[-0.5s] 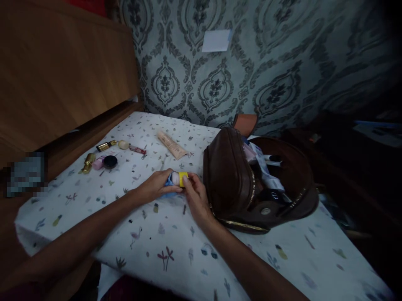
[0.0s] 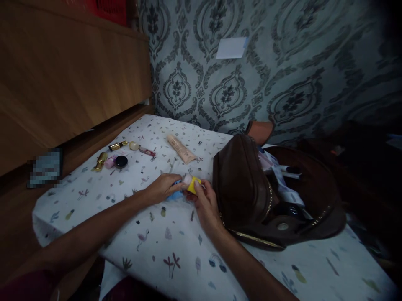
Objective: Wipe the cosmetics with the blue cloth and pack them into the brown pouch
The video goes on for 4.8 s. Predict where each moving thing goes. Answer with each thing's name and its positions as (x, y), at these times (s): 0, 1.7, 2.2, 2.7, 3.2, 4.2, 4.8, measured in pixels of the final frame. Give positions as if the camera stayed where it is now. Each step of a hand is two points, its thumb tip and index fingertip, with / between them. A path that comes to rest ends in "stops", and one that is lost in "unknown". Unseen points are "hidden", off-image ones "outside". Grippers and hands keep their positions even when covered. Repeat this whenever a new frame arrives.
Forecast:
blue cloth: (176, 192) (180, 184) (181, 187) (178, 185) (178, 185) (176, 178) (177, 184)
left hand: (189, 184)/(177, 190) (182, 183)/(185, 177) (184, 178)/(185, 181) (184, 174)/(179, 183) (182, 176)/(178, 183) (181, 169)/(177, 177) (180, 181)/(186, 178)
right hand: (195, 181)/(193, 182) (182, 190)/(190, 183) (179, 190)/(190, 179) (178, 192)/(187, 182) (179, 191)/(186, 185) (179, 194)/(189, 190) (181, 191)/(190, 185)

